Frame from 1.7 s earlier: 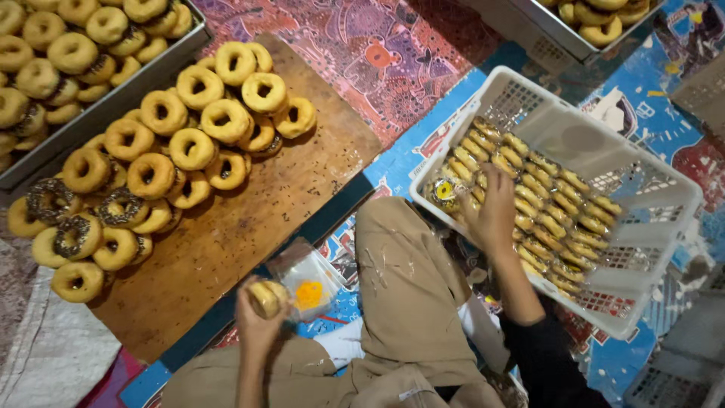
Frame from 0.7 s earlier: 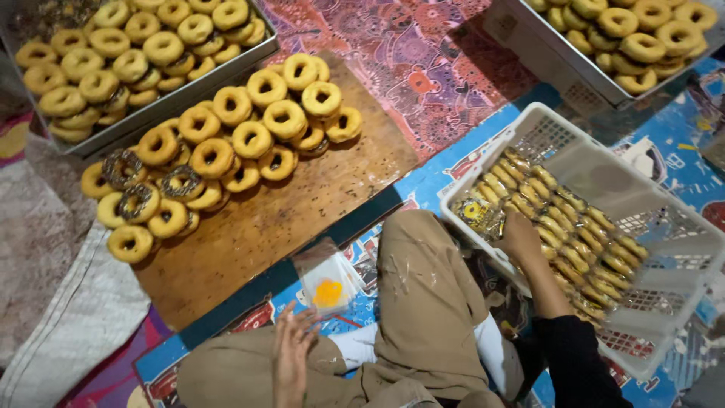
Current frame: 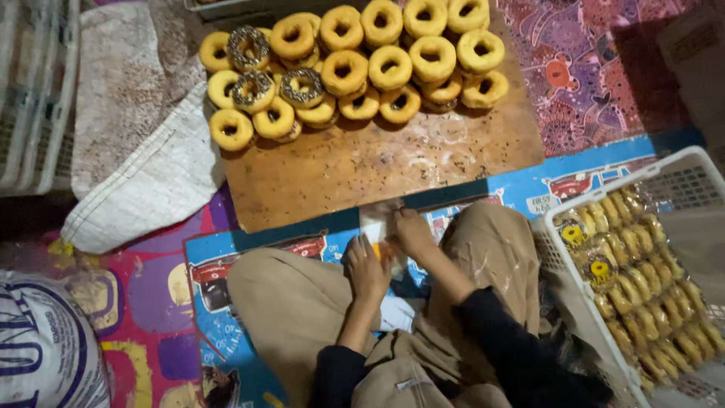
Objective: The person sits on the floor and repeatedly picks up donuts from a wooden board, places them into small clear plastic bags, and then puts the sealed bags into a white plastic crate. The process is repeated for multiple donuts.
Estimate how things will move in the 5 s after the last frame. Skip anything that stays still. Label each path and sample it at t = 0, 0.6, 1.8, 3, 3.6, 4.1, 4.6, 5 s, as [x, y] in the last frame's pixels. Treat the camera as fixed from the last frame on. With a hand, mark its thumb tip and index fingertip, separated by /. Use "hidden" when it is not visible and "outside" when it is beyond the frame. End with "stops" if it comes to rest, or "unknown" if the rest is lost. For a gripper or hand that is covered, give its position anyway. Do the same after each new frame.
sprinkled donut: [344, 71] [344, 71] [340, 204] [349, 260] [381, 299] [350, 322] [297, 301] [337, 234]
small clear plastic bag: [382, 232] [379, 227] [264, 219] [334, 273] [380, 321] [346, 326] [297, 308] [337, 236]
left hand: [390, 262]/[366, 238] [381, 235]/[375, 226] [237, 217]/[249, 198] [329, 272]/[324, 233] [384, 329]/[374, 335] [316, 271]/[315, 276] [273, 306]/[270, 316] [330, 235]/[319, 236]
right hand: [391, 238]/[396, 220] [395, 254]/[390, 248] [342, 227]/[337, 174] [373, 305]/[369, 291] [403, 336]/[393, 328] [414, 289]/[399, 267] [322, 300]/[325, 310] [381, 238]/[381, 233]

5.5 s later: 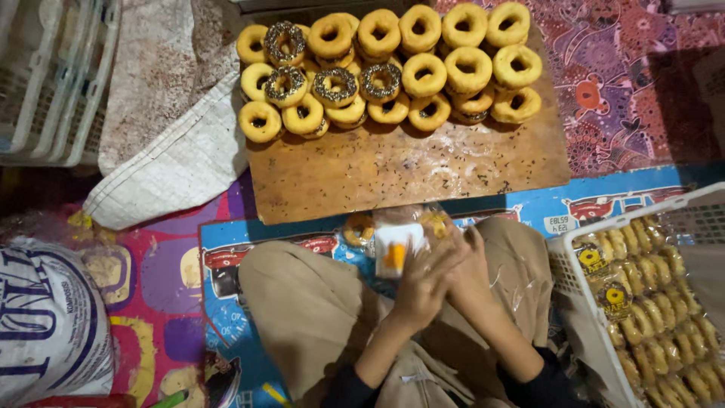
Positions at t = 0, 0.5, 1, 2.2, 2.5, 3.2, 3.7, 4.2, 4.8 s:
sprinkled donut: [424, 75] [423, 59] [392, 236] [418, 272] [472, 345] [374, 334] [321, 275] [361, 232] [361, 229]
small clear plastic bag: [434, 227] [279, 235] [325, 228] [407, 291] [475, 359] [375, 341] [322, 281] [361, 233] [360, 232]
small clear plastic bag: hidden [402, 239] [402, 239] [402, 239] [402, 239] [402, 239] [402, 239] [395, 249] [408, 219]
left hand: [453, 275]/[459, 253] [253, 237]/[267, 229] [296, 216]/[313, 198] [368, 273]/[338, 250] [444, 305]/[432, 299] [350, 283]/[356, 280] [305, 284]/[295, 282] [351, 229]/[337, 226] [381, 236]/[378, 205]
right hand: [424, 258]/[422, 225] [426, 82]/[410, 42] [413, 258]/[416, 217] [418, 313]/[408, 299] [494, 313]/[483, 256] [458, 270]/[464, 242] [341, 277]/[343, 288] [397, 243]/[402, 240] [404, 276]/[408, 225]

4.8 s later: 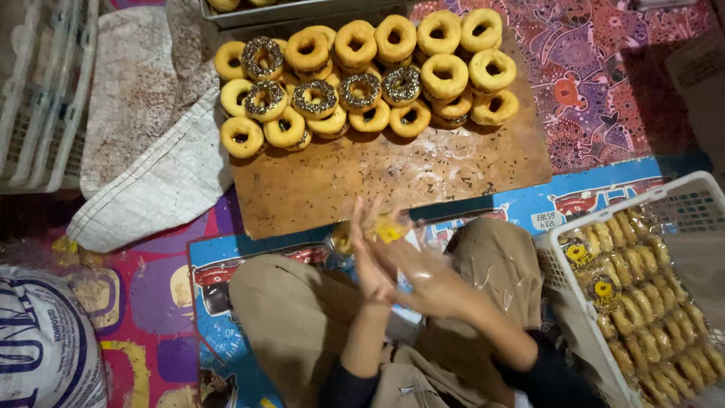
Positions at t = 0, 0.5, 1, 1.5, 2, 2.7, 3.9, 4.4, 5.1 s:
sprinkled donut: [444, 75] [440, 76] [381, 272] [388, 288] [421, 305] [314, 266] [350, 238] stops
sprinkled donut: [492, 69] [492, 69] [492, 69] [492, 69] [492, 69] [492, 69] [492, 69] [495, 62] [403, 210]
small clear plastic bag: [387, 230] [297, 248] [359, 271] [383, 314] [430, 355] [314, 274] [351, 240] stops
small clear plastic bag: hidden [391, 262] [391, 262] [391, 262] [391, 262] [391, 262] [426, 234] [289, 250] [306, 212]
left hand: [362, 248]/[359, 217] [269, 246]/[285, 234] [332, 255]/[345, 230] [348, 282]/[337, 257] [428, 347]/[422, 348] [294, 279]/[293, 280] [438, 260]/[438, 235] [262, 246]/[275, 239] [277, 206]/[286, 186]
right hand: [387, 285]/[388, 235] [427, 90]/[455, 73] [396, 291]/[403, 258] [403, 312]/[399, 303] [438, 350]/[438, 334] [339, 258]/[340, 261] [416, 267]/[411, 233] [469, 84]/[493, 52] [415, 237]/[428, 194]

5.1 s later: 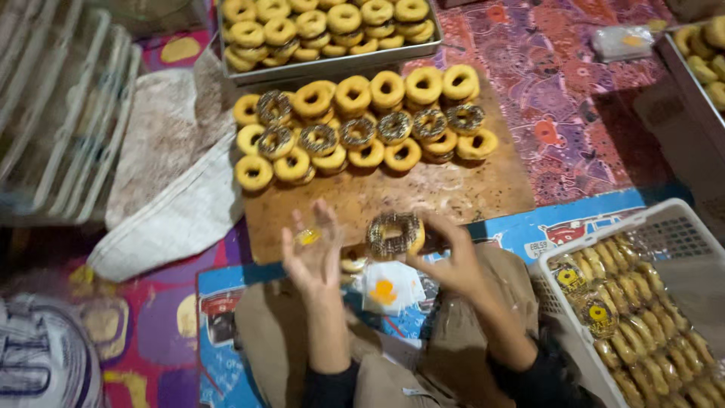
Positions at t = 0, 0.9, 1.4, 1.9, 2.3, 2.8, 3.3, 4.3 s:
sprinkled donut: [395, 233] [398, 351] [388, 331] [338, 349] [349, 343] [319, 340] [326, 310] [424, 295]
small clear plastic bag: [309, 237] [388, 374] [385, 365] [334, 356] [343, 340] [310, 338] [322, 308] [425, 295]
left hand: [284, 232]/[292, 216] [364, 319]/[370, 304] [381, 360]/[374, 354] [304, 315]/[312, 313] [322, 301]/[326, 306] [273, 306]/[282, 309] [282, 285]/[287, 288] [369, 277]/[373, 252]
right hand: [405, 255]/[416, 217] [406, 347]/[390, 330] [398, 361]/[398, 352] [392, 305]/[385, 300] [364, 343]/[336, 272] [443, 254]/[436, 245] [333, 264]/[331, 265] [424, 313]/[423, 286]

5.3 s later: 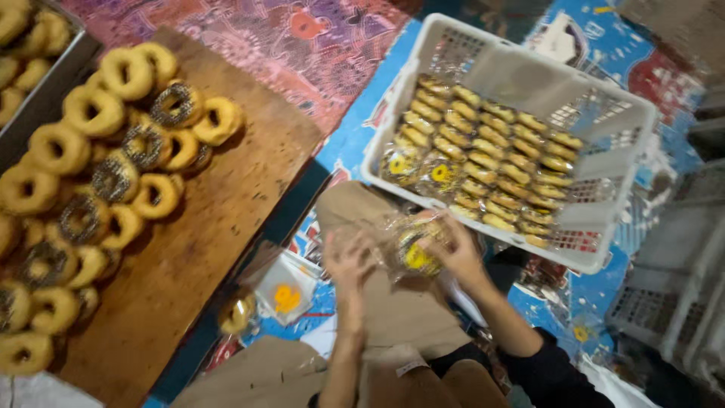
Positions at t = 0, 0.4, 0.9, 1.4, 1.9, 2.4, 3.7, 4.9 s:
sprinkled donut: hidden [252, 300] [268, 322] [497, 206] hidden hidden hidden hidden
sprinkled donut: [236, 315] [253, 294] [281, 312] [508, 210] [517, 217] [485, 241] stops
sprinkled donut: [406, 244] [478, 194] hidden hidden hidden hidden hidden hidden
sprinkled donut: [419, 250] [480, 191] [466, 198] stops
sprinkled donut: [176, 105] [176, 105] [176, 105] [176, 105] [176, 105] [176, 105] [176, 105] [218, 263]
small clear plastic bag: hidden [252, 300] [268, 322] [497, 206] hidden hidden hidden hidden
small clear plastic bag: [236, 315] [253, 294] [281, 312] [508, 210] [517, 217] [485, 241] stops
small clear plastic bag: [406, 244] [478, 194] hidden hidden hidden hidden hidden hidden
small clear plastic bag: [419, 250] [480, 191] [466, 198] stops
small clear plastic bag: [283, 291] [283, 291] [283, 291] [283, 291] [283, 291] [271, 300] [248, 342] [142, 355]
left hand: [350, 258]/[331, 235] [272, 325]/[244, 296] [297, 324]/[272, 296] [358, 301]/[357, 262] [247, 359]/[237, 346] [267, 326]/[241, 328] [201, 396]/[207, 343] [112, 382]/[112, 353]
right hand: [423, 242]/[431, 212] [489, 174]/[498, 176] [452, 226]/[480, 188] [482, 226]/[507, 178] [504, 215]/[508, 170] [263, 305]/[262, 291] [256, 370]/[243, 360] [225, 282]/[209, 238]

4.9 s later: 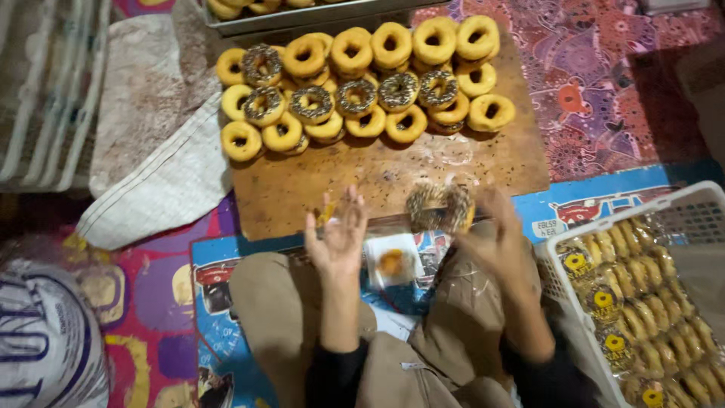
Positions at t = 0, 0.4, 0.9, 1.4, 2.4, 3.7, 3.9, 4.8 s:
sprinkled donut: [439, 209] [357, 250] [420, 355] [380, 324] [326, 261] [332, 241] stops
sprinkled donut: [437, 87] [437, 87] [437, 87] [437, 87] [437, 87] [437, 87] [437, 87] [365, 234]
small clear plastic bag: [332, 215] [340, 254] [416, 364] [376, 346] [325, 264] [332, 243] stops
small clear plastic bag: [392, 261] [392, 261] [392, 261] [392, 261] [388, 253] [478, 255] [399, 260] [354, 237]
left hand: [308, 214]/[322, 197] [340, 250]/[325, 217] [394, 332]/[385, 324] [361, 375]/[359, 368] [312, 273]/[306, 272] [385, 245]/[383, 237] [382, 251]/[389, 247] [324, 245]/[334, 221]
right hand: [452, 229]/[475, 192] [376, 286]/[380, 273] [424, 328]/[414, 306] [403, 334]/[390, 341] [393, 239]/[395, 236] [453, 280]/[453, 244] [395, 316]/[390, 273] [368, 275]/[374, 234]

